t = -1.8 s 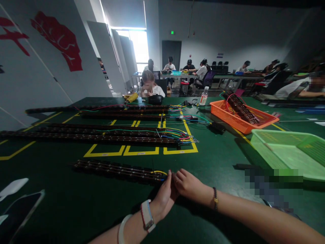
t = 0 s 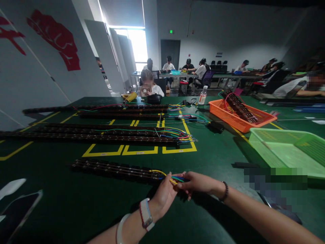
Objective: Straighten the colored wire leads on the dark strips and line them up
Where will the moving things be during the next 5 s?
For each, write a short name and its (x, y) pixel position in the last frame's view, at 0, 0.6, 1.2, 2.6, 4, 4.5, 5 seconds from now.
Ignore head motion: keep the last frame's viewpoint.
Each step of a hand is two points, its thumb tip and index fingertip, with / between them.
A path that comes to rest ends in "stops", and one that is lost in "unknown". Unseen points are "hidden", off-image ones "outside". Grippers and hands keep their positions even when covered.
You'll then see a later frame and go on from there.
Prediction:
right hand: (177, 187)/(171, 184) (185, 181)/(181, 179) (189, 189)/(183, 185) (184, 160)/(184, 162) (192, 177)/(194, 179) (184, 167)/(188, 166) (188, 200)/(188, 188)

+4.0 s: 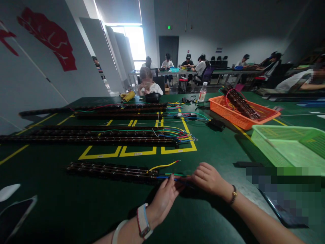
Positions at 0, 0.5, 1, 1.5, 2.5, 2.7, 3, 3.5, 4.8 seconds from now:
left hand: (174, 174)/(180, 176) (174, 175)/(181, 180) (174, 175)/(180, 180) (180, 179)/(186, 188) (181, 180)/(187, 192) (181, 181)/(188, 193) (181, 181)/(187, 193) (180, 181)/(187, 193) (172, 173)/(178, 175)
right hand: (192, 179)/(194, 181) (184, 168)/(188, 167) (188, 205)/(188, 191) (187, 181)/(182, 176) (184, 165)/(179, 155) (179, 173)/(175, 166) (175, 181)/(176, 178) (174, 183)/(175, 183) (177, 188)/(171, 183)

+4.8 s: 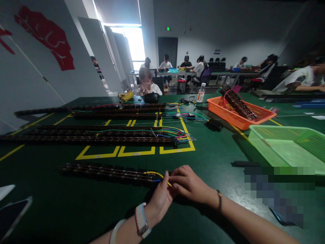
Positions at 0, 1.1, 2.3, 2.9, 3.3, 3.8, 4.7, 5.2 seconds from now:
left hand: (170, 172)/(177, 175) (169, 172)/(179, 168) (172, 173)/(177, 175) (170, 172)/(176, 173) (171, 173)/(177, 175) (170, 173)/(177, 178) stops
right hand: (175, 187)/(170, 183) (176, 185)/(176, 194) (180, 190)/(180, 180) (179, 190)/(178, 187) (182, 179)/(182, 176) (180, 166)/(181, 165) (190, 187)/(191, 183) (188, 188)/(191, 191)

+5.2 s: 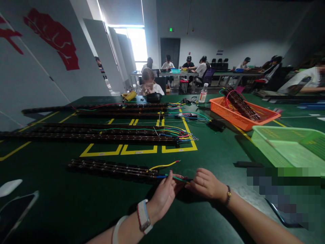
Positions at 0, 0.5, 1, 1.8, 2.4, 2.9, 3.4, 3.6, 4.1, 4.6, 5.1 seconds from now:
left hand: (172, 170)/(181, 176) (173, 171)/(180, 179) (178, 174)/(183, 182) (176, 175)/(182, 179) (182, 178)/(186, 192) (182, 177)/(183, 194) (180, 176)/(182, 197) (180, 177)/(182, 196) (176, 174)/(186, 190) (172, 174)/(179, 175) (171, 171)/(175, 173)
right hand: (190, 187)/(193, 189) (185, 163)/(189, 164) (182, 166)/(187, 165) (187, 192)/(185, 187) (184, 182)/(181, 179) (191, 163)/(188, 163) (182, 167)/(179, 162) (171, 173)/(167, 162) (168, 177)/(175, 178) (173, 175)/(175, 176) (172, 183)/(168, 177)

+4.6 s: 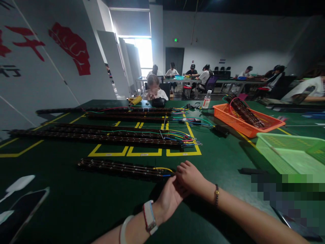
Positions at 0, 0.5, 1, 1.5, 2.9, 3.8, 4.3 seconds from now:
right hand: (178, 177)/(180, 179) (177, 185)/(173, 179) (186, 190)/(186, 187) (190, 177)/(192, 177) (193, 194)/(195, 190) (193, 173)/(196, 175) (190, 163)/(194, 163)

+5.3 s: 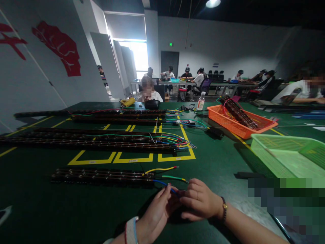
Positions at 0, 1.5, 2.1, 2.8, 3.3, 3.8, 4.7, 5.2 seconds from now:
short dark strip with yellow, green and blue leads: (113, 178) (113, 179) (113, 179) (113, 181) (113, 184) stops
left hand: (171, 186)/(176, 190) (174, 189)/(180, 199) (177, 191)/(180, 201) (172, 184)/(184, 190) (168, 184)/(170, 185) (167, 183)/(177, 183) stops
right hand: (184, 217)/(180, 204) (180, 174)/(174, 166) (167, 181)/(170, 179) (168, 186)/(171, 187) (169, 195)/(164, 191) (174, 180)/(178, 184) (169, 196)/(168, 199) (172, 194)/(168, 193)

